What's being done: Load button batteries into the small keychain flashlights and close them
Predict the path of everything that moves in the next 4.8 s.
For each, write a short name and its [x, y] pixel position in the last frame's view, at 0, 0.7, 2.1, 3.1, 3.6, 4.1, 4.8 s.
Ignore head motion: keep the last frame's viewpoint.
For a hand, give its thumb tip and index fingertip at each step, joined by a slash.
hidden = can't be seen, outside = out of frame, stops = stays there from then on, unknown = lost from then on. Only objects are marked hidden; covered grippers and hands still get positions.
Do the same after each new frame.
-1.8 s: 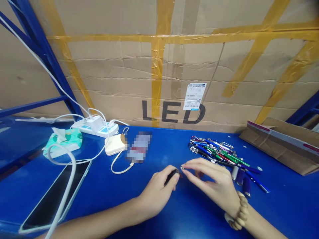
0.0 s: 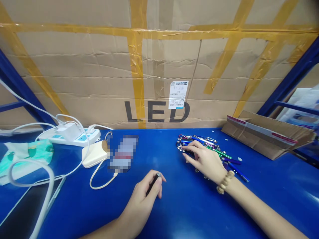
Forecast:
silver button battery: hidden [180, 156] [164, 182] hidden hidden hidden hidden
silver button battery: hidden hidden hidden hidden [180, 156] [167, 173] [164, 180]
left hand: [162, 176]/[165, 184] [163, 178]/[167, 188] [166, 183]/[168, 195] [161, 179]/[167, 179] [163, 180]/[168, 180] [166, 181]/[169, 177] [165, 183]/[170, 180]
right hand: [184, 153]/[181, 149] [181, 156]/[180, 158] [168, 187]/[161, 185] [182, 153]/[182, 153] [182, 156]/[181, 156] [172, 174]/[168, 172] [170, 184]/[163, 183]

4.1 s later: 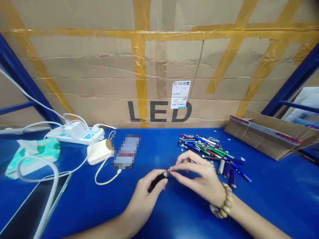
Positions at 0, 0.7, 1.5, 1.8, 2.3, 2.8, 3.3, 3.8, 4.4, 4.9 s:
black keychain flashlight: [158, 179] [159, 181] [156, 181] [156, 181] [156, 181] [156, 180] [161, 183] [162, 187] [168, 193] [163, 185]
silver button battery: [169, 171] [166, 177] hidden hidden hidden hidden hidden hidden hidden hidden
small silver end cap: hidden hidden hidden hidden hidden [207, 142] [171, 176] [171, 182] [171, 190] [170, 181]
left hand: [168, 178]/[171, 175] [167, 180]/[172, 177] [166, 177]/[169, 178] [166, 177]/[169, 179] [167, 177]/[170, 179] [166, 176]/[168, 177] [170, 182]/[175, 180] [169, 187]/[175, 187] [163, 193]/[170, 193] [166, 185]/[172, 185]
right hand: [174, 171]/[170, 170] [172, 181]/[165, 180] [194, 148]/[188, 146] [214, 147]/[210, 145] [210, 149]/[210, 149] [205, 143]/[206, 142] [171, 177]/[168, 176] [171, 179]/[172, 183] [169, 193]/[174, 209] [167, 187]/[173, 196]

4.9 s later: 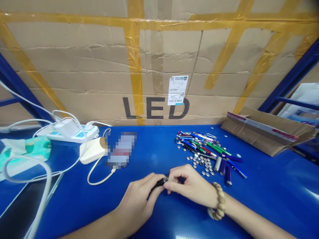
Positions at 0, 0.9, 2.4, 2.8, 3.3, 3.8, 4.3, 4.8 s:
black keychain flashlight: [159, 183] [160, 193] [153, 178] [158, 182] [159, 183] [160, 185] [155, 184] [155, 184]
silver button battery: hidden hidden [185, 172] [174, 168] [166, 181] [167, 183] hidden hidden
left hand: [161, 183]/[168, 183] [167, 192]/[172, 189] [158, 177]/[162, 182] [164, 183]/[169, 185] [165, 184]/[170, 184] [165, 185]/[171, 187] [165, 180]/[168, 187] [164, 180]/[168, 186]
right hand: [162, 186]/[168, 194] [219, 137]/[215, 136] [181, 176]/[180, 172] [175, 171]/[171, 165] [168, 184]/[163, 170] [170, 181]/[165, 166] [199, 162]/[195, 162] [194, 161]/[193, 162]

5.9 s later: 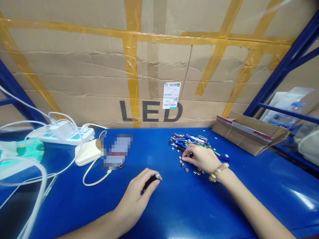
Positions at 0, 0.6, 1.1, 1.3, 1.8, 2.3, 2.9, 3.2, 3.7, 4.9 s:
black keychain flashlight: [151, 181] [152, 181] [152, 180] [151, 178] [149, 177] [149, 178] [137, 167] [134, 168] [135, 179] [134, 178]
silver button battery: [181, 158] [161, 173] [159, 179] hidden hidden hidden hidden hidden hidden hidden
silver button battery: hidden hidden hidden hidden hidden [176, 160] [168, 166] [163, 170] [152, 178] [147, 179]
left hand: [158, 178]/[162, 183] [160, 180]/[165, 182] [158, 180]/[164, 181] [156, 177]/[161, 179] [155, 175]/[159, 179] [154, 176]/[159, 178] [142, 166]/[146, 169] [141, 164]/[141, 170] [152, 180]/[141, 180] [146, 174]/[140, 180]
right hand: [183, 157]/[184, 157] [163, 174]/[162, 172] [164, 182]/[159, 183] [163, 184]/[156, 180] [183, 175]/[178, 165] [175, 161]/[177, 160] [158, 154]/[153, 149] [152, 163]/[146, 159] [150, 180]/[142, 168] [143, 183]/[144, 184]

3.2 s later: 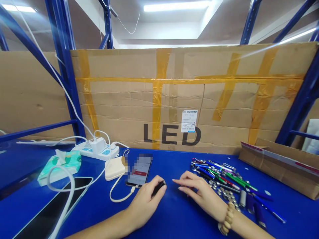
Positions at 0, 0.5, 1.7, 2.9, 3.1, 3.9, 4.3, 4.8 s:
black keychain flashlight: [159, 188] [161, 199] [160, 198] [171, 218] [170, 220] [169, 209] [173, 203] [176, 209]
silver button battery: [188, 197] [177, 203] [174, 202] hidden hidden hidden hidden hidden
left hand: [167, 184]/[166, 192] [178, 204]/[167, 202] [173, 195]/[166, 201] [169, 218]/[168, 224] [169, 222]/[167, 226] [169, 228]/[172, 218] [170, 204]/[177, 198] [165, 212]/[178, 205]
right hand: [177, 185]/[170, 180] [175, 205]/[166, 190] [171, 204]/[170, 208] [175, 218]/[179, 232] [170, 221]/outside [176, 211]/[175, 216] [180, 205]/[184, 217] [178, 204]/[188, 236]

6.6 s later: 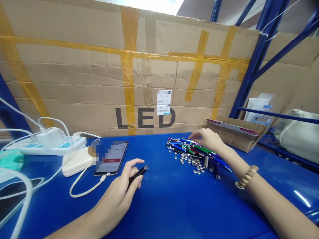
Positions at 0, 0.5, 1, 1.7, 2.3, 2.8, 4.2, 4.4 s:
black keychain flashlight: [138, 174] [139, 174] [135, 169] [129, 173] [134, 178] [137, 182] [140, 175] [136, 174]
dark carabiner clip: hidden hidden hidden [145, 173] [145, 179] [148, 181] [153, 169] [150, 168]
left hand: [138, 173]/[143, 162] [138, 173]/[144, 162] [138, 169]/[144, 164] [141, 169]/[135, 176] [140, 175]/[137, 184] [142, 181]/[138, 191] [143, 175]/[146, 181] [143, 172]/[144, 174]
right hand: [194, 139]/[190, 140] [171, 151]/[170, 149] [172, 149]/[173, 151] [150, 182]/[143, 181] [148, 182]/[144, 175] [148, 184]/[150, 189] [152, 170]/[155, 182] [150, 171]/[157, 184]

